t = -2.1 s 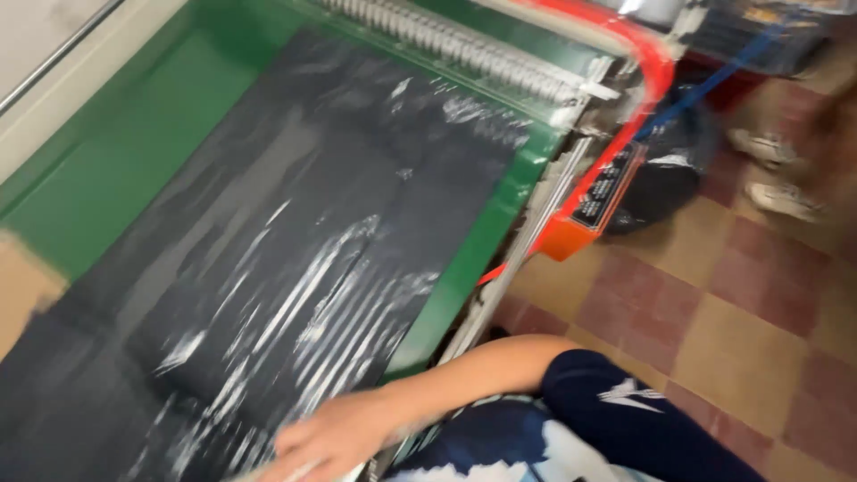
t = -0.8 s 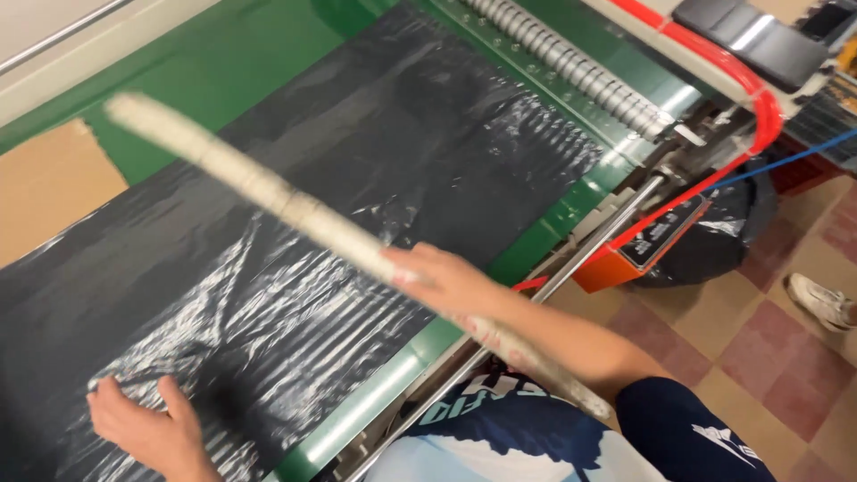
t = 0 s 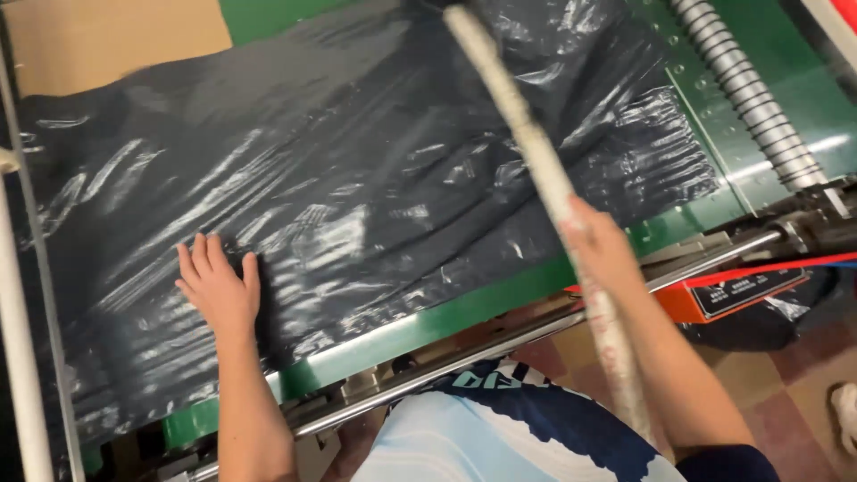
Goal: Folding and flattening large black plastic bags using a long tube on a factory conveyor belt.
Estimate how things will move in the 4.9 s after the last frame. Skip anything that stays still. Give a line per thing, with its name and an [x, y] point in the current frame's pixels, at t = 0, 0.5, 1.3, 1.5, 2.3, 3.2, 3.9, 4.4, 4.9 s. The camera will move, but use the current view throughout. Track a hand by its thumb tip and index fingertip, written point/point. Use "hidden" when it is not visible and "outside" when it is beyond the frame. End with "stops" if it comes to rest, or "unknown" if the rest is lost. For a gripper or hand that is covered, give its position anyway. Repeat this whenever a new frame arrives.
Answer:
long white wrapped tube: [560, 201] [642, 193] [298, 303] [363, 247] [560, 168] [446, 240] [425, 245] [610, 152] [660, 172]
large black plastic bags: [368, 201] [364, 200] [392, 199] [402, 193] [376, 178] [366, 174] [370, 195] [370, 180] [380, 177]
left hand: [250, 256]/[214, 237] [297, 259]/[266, 237] [558, 234]/[561, 230] [578, 271]/[588, 258] [384, 221]/[356, 191] [200, 230]/[173, 219] [268, 198]/[232, 186] [278, 208]/[241, 183] [188, 236]/[159, 221]
right hand: [565, 230]/[569, 205] [640, 208]/[650, 173] [437, 341]/[399, 322] [449, 295]/[426, 269] [579, 210]/[574, 175] [467, 264]/[472, 241] [474, 279]/[461, 253] [617, 185]/[627, 155] [653, 273]/[667, 235]

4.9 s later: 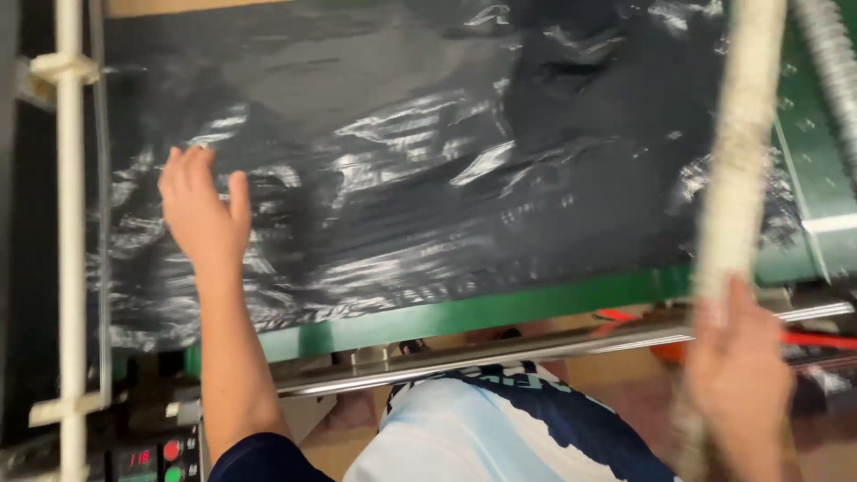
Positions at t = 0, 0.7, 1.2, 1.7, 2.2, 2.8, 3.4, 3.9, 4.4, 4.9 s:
long white wrapped tube: [734, 208] [663, 179] [552, 176] [501, 210] [721, 213] [393, 228] [563, 189] [703, 179] [375, 221] [342, 249]
large black plastic bags: [435, 154] [415, 178] [443, 155] [448, 147] [423, 168] [441, 177] [386, 177] [420, 171] [426, 173] [414, 173]
left hand: [237, 175]/[213, 155] [372, 171]/[344, 146] [326, 176]/[295, 147] [266, 179]/[235, 163] [336, 178]/[300, 156] [180, 212]/[157, 193] [263, 199]/[233, 185] [308, 198]/[279, 180] [189, 208]/[170, 189] [217, 174]/[195, 163]
right hand: [698, 312]/[722, 275] [665, 177]/[677, 154] [571, 211]/[569, 173] [528, 250]/[523, 217] [721, 219]/[737, 195] [463, 284]/[450, 251] [584, 227]/[583, 191] [699, 194]/[715, 170] [446, 276]/[435, 240] [430, 300]/[401, 266]

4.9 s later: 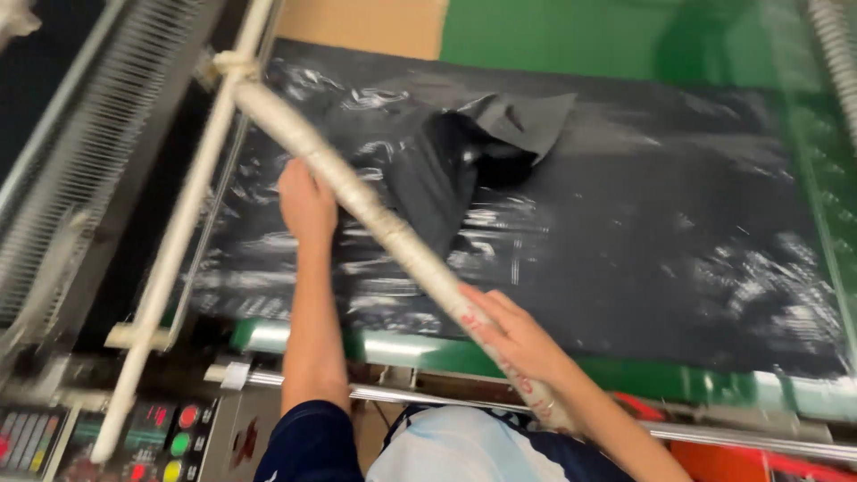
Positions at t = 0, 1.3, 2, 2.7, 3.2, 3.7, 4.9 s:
long white wrapped tube: [418, 261] [746, 323] [565, 213] [657, 232] [422, 206] [332, 252] [751, 302]
large black plastic bags: [495, 214] [505, 218] outside outside outside hidden hidden
large black plastic bags: hidden hidden hidden hidden hidden [265, 172] [490, 203]
left hand: [323, 173]/[309, 159] [419, 186]/[396, 160] [359, 202]/[349, 182] unknown
right hand: [484, 328]/[466, 290] [749, 309]/[766, 290] [600, 343]/[589, 302] [647, 373]/[648, 332] [485, 318]/[473, 290] [401, 328]/[387, 293] [758, 322]/[771, 296]

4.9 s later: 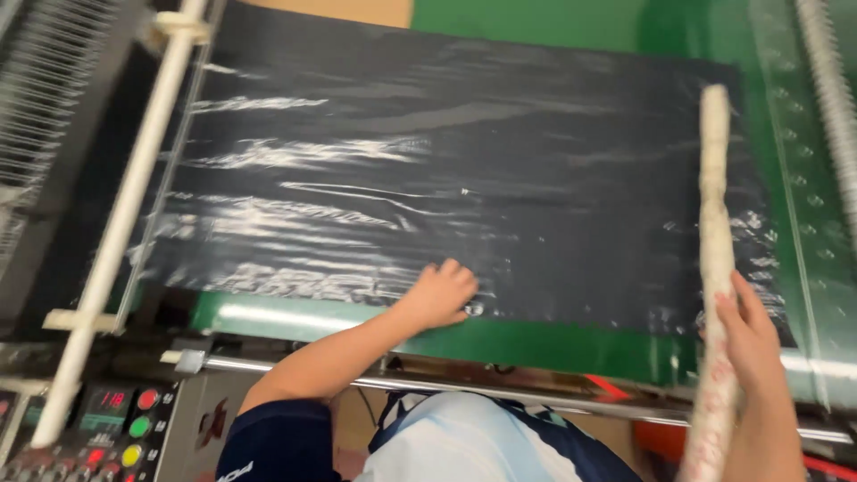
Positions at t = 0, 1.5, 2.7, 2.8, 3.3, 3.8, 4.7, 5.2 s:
long white wrapped tube: [718, 281] [382, 238] [398, 231] [353, 246] [459, 239] [711, 323] [387, 235] [684, 306]
large black plastic bags: [469, 181] [463, 194] [463, 194] [463, 194] [445, 180] [455, 186] [486, 188] [449, 195]
left hand: [464, 312]/[468, 288] [275, 183]/[268, 173] [258, 183]/[234, 161] [240, 184]/[213, 164] [293, 185]/[274, 163] [367, 213]/[348, 184] [268, 175]/[255, 159] [347, 195]/[321, 169]
right hand: [723, 300]/[737, 275] [439, 302]/[424, 267] [460, 300]/[445, 265] [428, 310]/[407, 276] [493, 292]/[486, 258] [717, 335]/[732, 311] [458, 311]/[450, 284] [687, 314]/[700, 294]

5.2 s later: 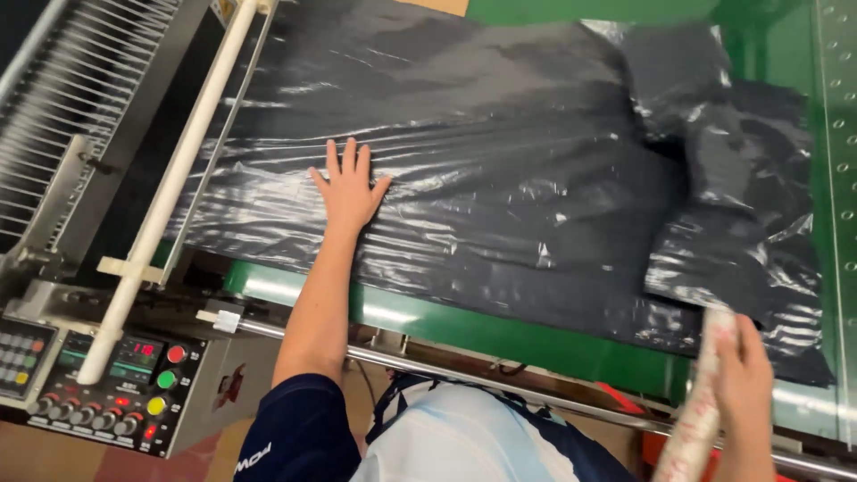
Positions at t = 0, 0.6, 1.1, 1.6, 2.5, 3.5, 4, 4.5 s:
long white wrapped tube: [716, 328] [635, 302] [422, 216] [699, 305] [709, 263] [747, 314] [665, 328] [537, 208]
large black plastic bags: [495, 187] [509, 188] [514, 194] [491, 174] [515, 176] [504, 199] [507, 194] [540, 182]
left hand: [388, 177]/[366, 149] [401, 192]/[382, 162] [300, 142]/[293, 122] [401, 143]/[382, 115] [434, 136]/[415, 107] [420, 157]/[403, 130] [427, 160]/[408, 133] [333, 89]/[324, 58]
right hand: [719, 336]/[735, 318] [646, 326]/[653, 299] [488, 300]/[481, 264] [701, 304]/[713, 282] [699, 311]/[714, 273] [749, 307]/[764, 289] [673, 347]/[682, 325] [565, 290]/[557, 262]

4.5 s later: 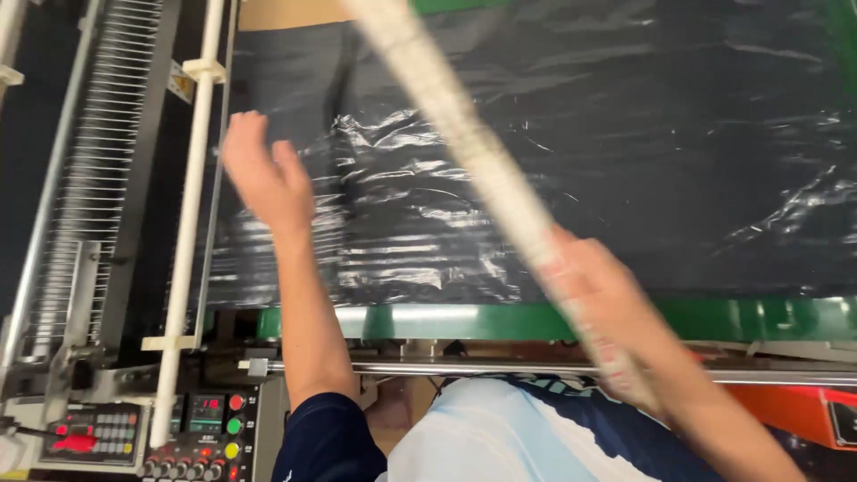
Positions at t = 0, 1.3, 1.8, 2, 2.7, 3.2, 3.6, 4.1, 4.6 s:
long white wrapped tube: [509, 194] [703, 198] [394, 251] [541, 224] [593, 236] [764, 224] [464, 219] [754, 254] [641, 225]
large black plastic bags: [522, 154] [522, 154] [522, 154] [496, 166] [542, 166] [544, 173] [568, 160] [532, 172] [551, 178]
left hand: [280, 145]/[263, 120] [380, 180]/[359, 157] [259, 174]/[256, 164] [344, 159]/[326, 148] [438, 171]/[414, 146] [415, 155]/[393, 126] [282, 130]/[273, 117] [424, 173]/[399, 151] [381, 162]/[361, 143]
right hand: [556, 271]/[547, 241] [698, 245]/[713, 206] [469, 307]/[444, 273] [564, 267]/[556, 227] [621, 277]/[616, 240] [757, 238]/[778, 201] [522, 277]/[502, 237] [754, 239]/[763, 210] [639, 241]/[647, 199]

